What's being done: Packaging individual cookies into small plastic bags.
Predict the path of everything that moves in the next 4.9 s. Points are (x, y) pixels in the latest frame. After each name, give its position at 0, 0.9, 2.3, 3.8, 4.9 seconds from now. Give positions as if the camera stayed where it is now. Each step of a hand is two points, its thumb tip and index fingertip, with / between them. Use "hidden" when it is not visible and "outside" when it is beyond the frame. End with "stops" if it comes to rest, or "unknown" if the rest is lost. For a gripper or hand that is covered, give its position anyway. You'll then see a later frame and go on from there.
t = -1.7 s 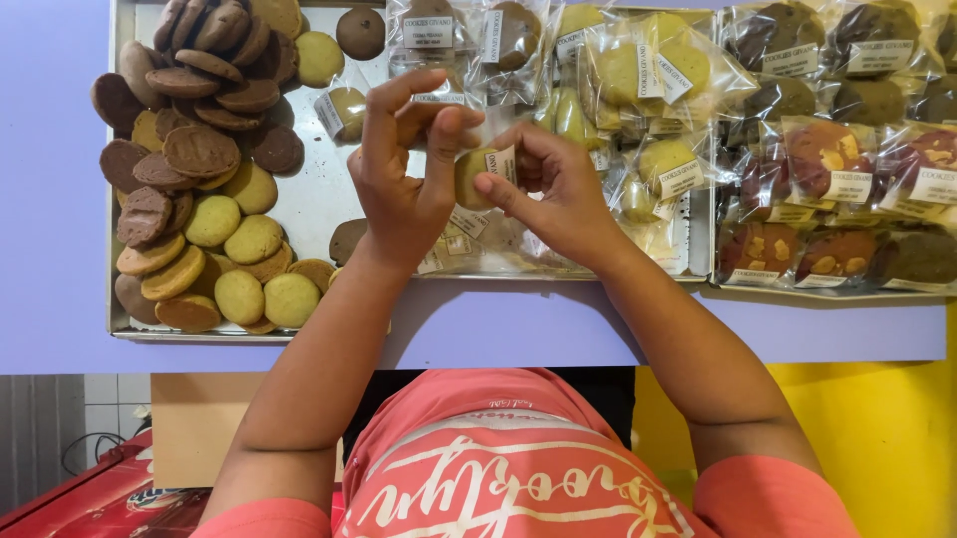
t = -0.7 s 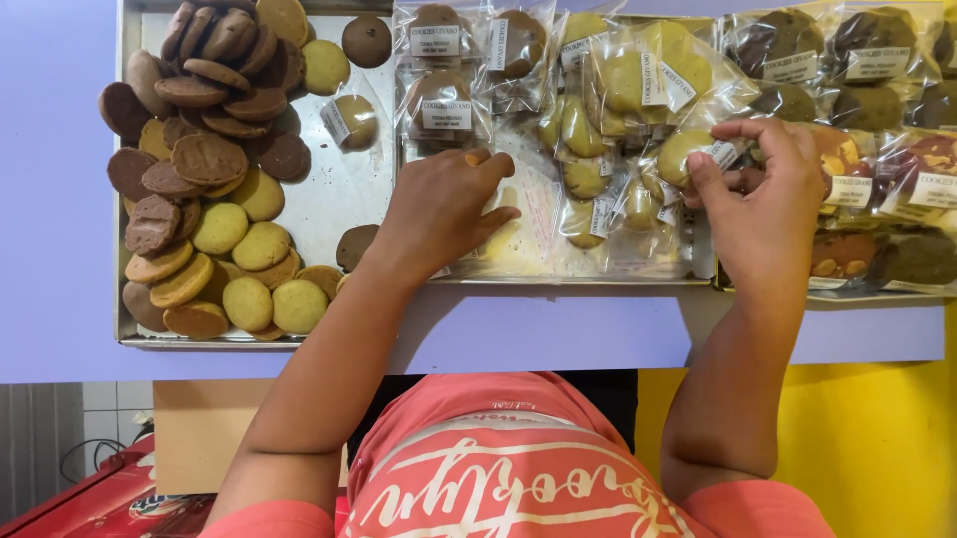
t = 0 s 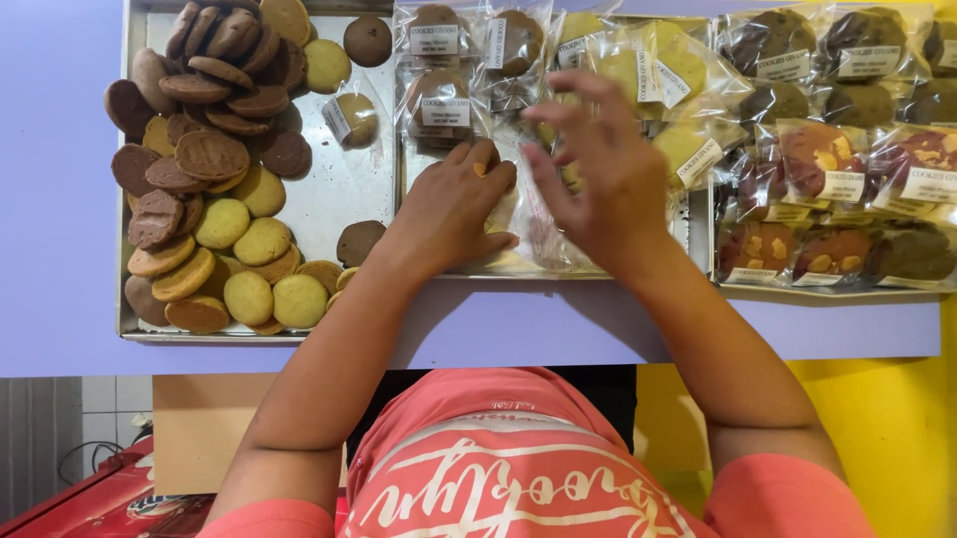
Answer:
clear plastic bag with label: (501, 209) (511, 181) (482, 157) (504, 175) (509, 175)
left hand: (507, 238)/(501, 187) (474, 159)/(469, 167) (359, 80)/(394, 109) (504, 136)/(511, 136) (497, 166)/(475, 168)
right hand: (536, 136)/(542, 115) (530, 133)/(535, 91) (545, 115)/(536, 115) (511, 142)/(538, 112) (517, 148)/(543, 136)

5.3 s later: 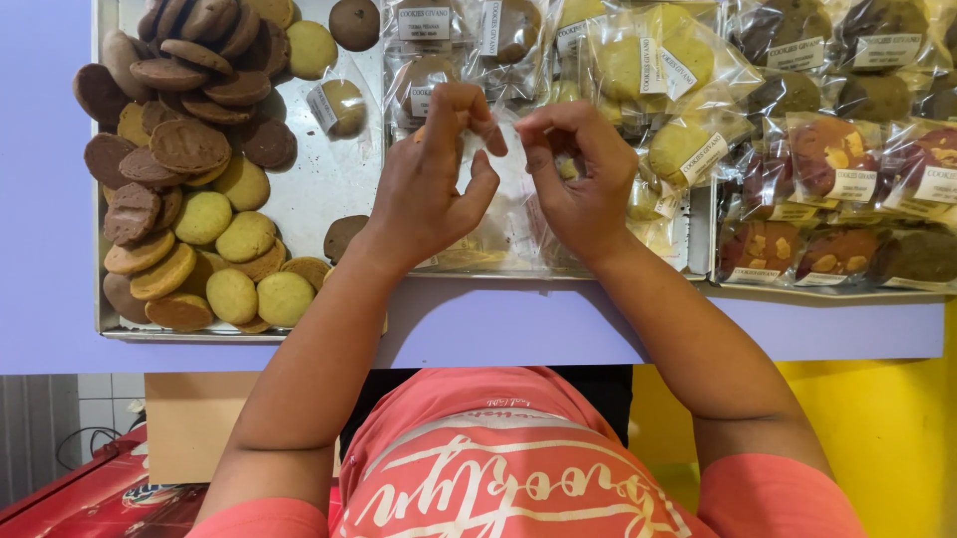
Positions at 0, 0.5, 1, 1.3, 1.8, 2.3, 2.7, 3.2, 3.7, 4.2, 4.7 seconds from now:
clear plastic bag with label: (508, 164) (515, 176) (512, 165) (506, 147) (506, 115) (509, 107) (506, 110) (507, 113) (503, 121) (492, 126) (498, 139)
left hand: (482, 162)/(477, 124) (477, 158)/(497, 157) (511, 154)/(520, 148) (506, 142)/(523, 103) (482, 114)/(453, 44) (476, 129)/(487, 58) (482, 137)/(484, 49) (508, 140)/(525, 88) (495, 119)/(500, 101) (482, 120)/(482, 123) (484, 133)/(484, 138)
right hand: (529, 131)/(526, 130) (547, 125)/(523, 126) (510, 145)/(500, 147) (499, 156)/(491, 152) (534, 121)/(529, 97) (530, 121)/(514, 106) (529, 128)/(511, 111) (528, 135)/(509, 119) (527, 134)/(516, 105) (565, 111)/(576, 75) (278, 281)/(243, 262)

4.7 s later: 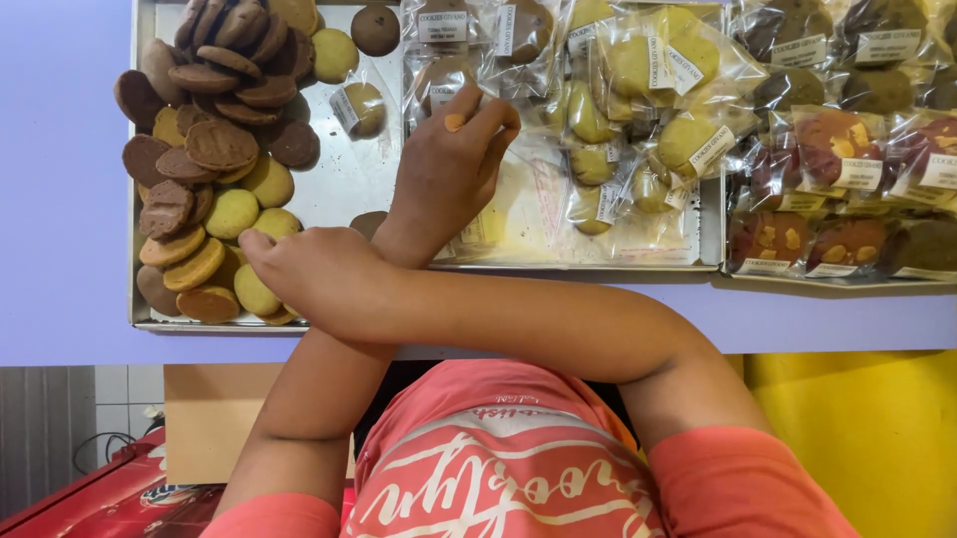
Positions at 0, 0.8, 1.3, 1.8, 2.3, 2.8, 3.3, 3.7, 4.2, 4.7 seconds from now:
clear plastic bag with label: (516, 131) (520, 132) (521, 133) (518, 133) (513, 114) (505, 90) (509, 89) (509, 91) (514, 94) (529, 97)
round green cookie: hidden hidden (291, 307) (238, 193) (320, 134) (594, 62) (590, 58) (572, 58) (555, 75) (546, 86)
left hand: (502, 126)/(502, 130) (505, 124)/(505, 132) (503, 125)/(504, 131) (501, 123)/(501, 129) (488, 127)/(479, 111) (473, 80)/(484, 76) (463, 72)/(477, 70) (463, 70)/(473, 69) (469, 74)/(480, 73) (498, 108)/(509, 52)
right hand: (303, 272)/(270, 253) (289, 281)/(278, 289) (298, 292)/(267, 265) (215, 201)/(217, 171) (330, 149)/(315, 113) (589, 81)/(622, 53) (584, 71)/(608, 57) (584, 83)/(577, 70) (565, 105)/(566, 99) (558, 96)/(597, 77)

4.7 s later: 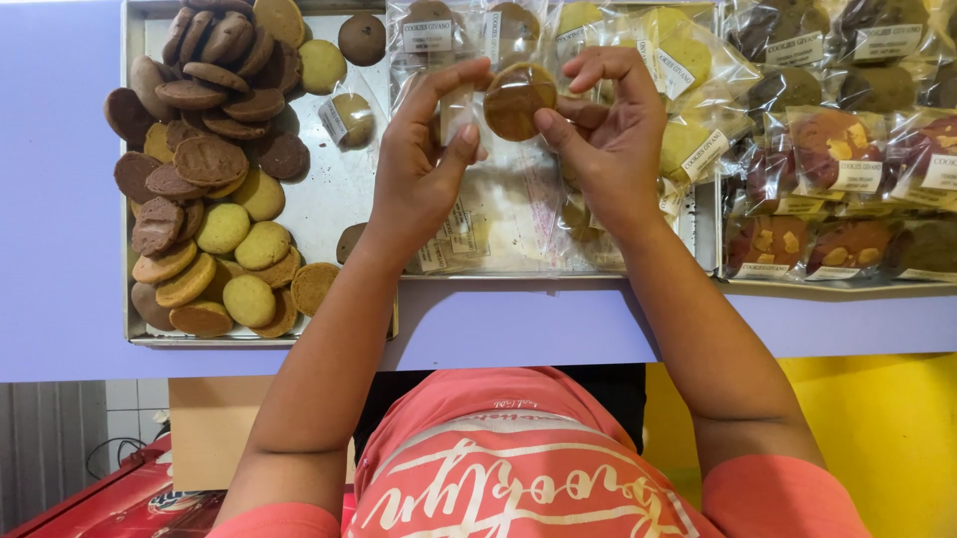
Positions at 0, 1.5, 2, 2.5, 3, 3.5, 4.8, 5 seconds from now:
clear plastic bag with label: (505, 111) (497, 117) (504, 110) (504, 113) (500, 114) (517, 143) (500, 105) (503, 97)
round green cookie: (520, 102) (499, 120) (507, 106) (506, 107) (494, 106) (476, 136) (489, 124) (498, 113)
left hand: (475, 123)/(484, 67) (457, 106)/(455, 83) (467, 104)/(501, 103) (465, 103)/(500, 102) (477, 114)/(484, 101) (473, 127)/(479, 91) (458, 100)/(479, 95) (461, 105)/(479, 105)
right hand: (536, 109)/(573, 90) (526, 118)/(563, 65) (535, 104)/(579, 61) (529, 106)/(577, 65) (528, 108)/(569, 75) (576, 108)/(614, 42) (535, 105)/(546, 104) (552, 99)/(558, 101)

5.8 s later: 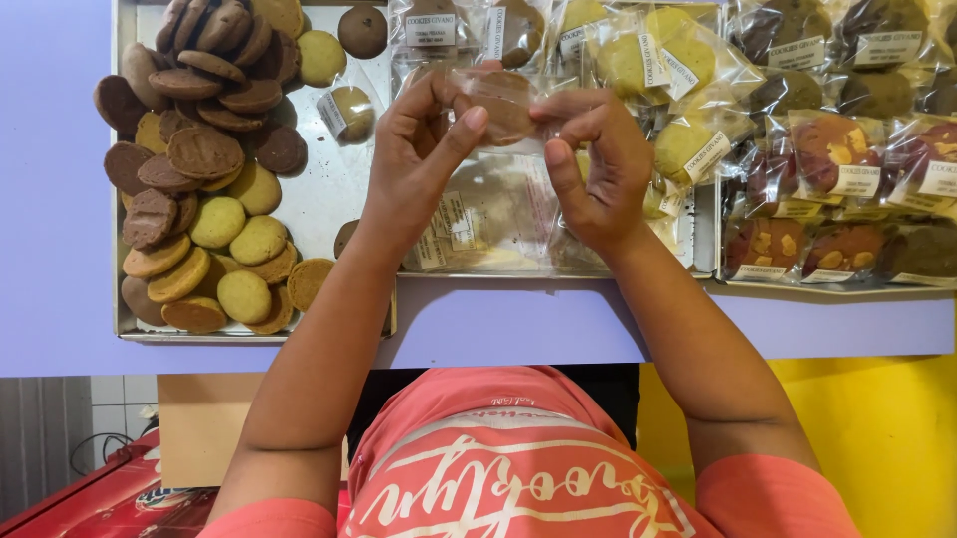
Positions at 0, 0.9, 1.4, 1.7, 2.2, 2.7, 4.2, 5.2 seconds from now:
clear plastic bag with label: (502, 108) (514, 119) (508, 93) (531, 118) (541, 109) (502, 155) (709, 113) (709, 113)
round green cookie: (498, 108) (510, 121) (496, 95) (522, 113) (533, 109) (499, 153) (705, 110) (705, 110)
left hand: (483, 113)/(473, 125) (486, 117)/(452, 62) (469, 120)/(446, 77) (512, 151)/(528, 139) (499, 134)/(468, 61) (494, 115)/(493, 120) (508, 239)/(498, 177) (490, 184)/(494, 165)
right hand: (557, 138)/(558, 149) (566, 105)/(558, 142) (556, 108)/(573, 72) (593, 86)/(568, 45) (550, 103)/(610, 29) (506, 143)/(564, 47) (641, 49)/outside (547, 117)/(566, 79)

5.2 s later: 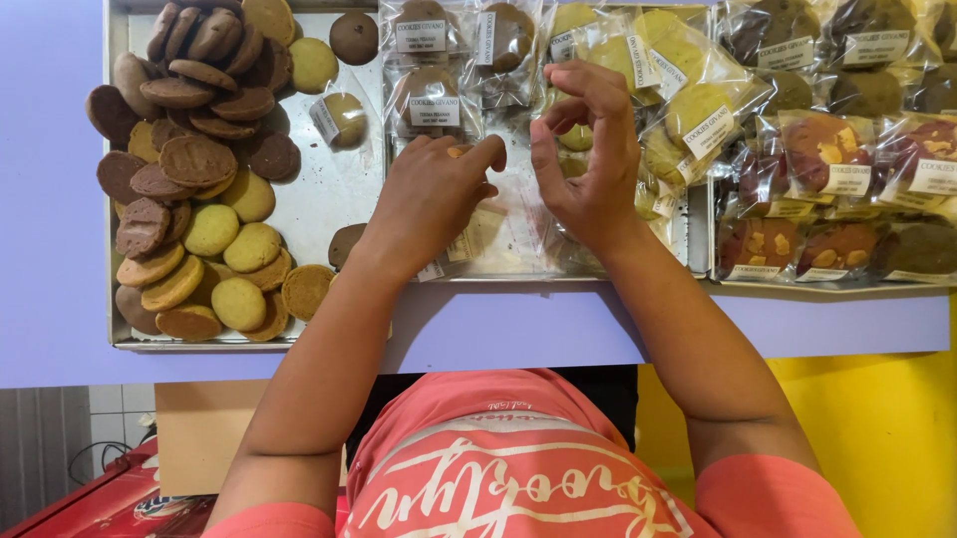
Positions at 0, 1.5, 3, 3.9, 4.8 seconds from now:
clear plastic bag with label: (476, 224) (495, 181) (497, 177) (496, 139) (503, 140)
left hand: (485, 188)/(489, 169) (495, 140)/(488, 132) (487, 125)/(486, 128) (462, 117)/(479, 79) (486, 150)/(496, 89)
right hand: (540, 121)/(557, 83) (518, 122)/(519, 131) (518, 138)/(499, 132) (517, 137)/(509, 118) (527, 138)/(515, 119)

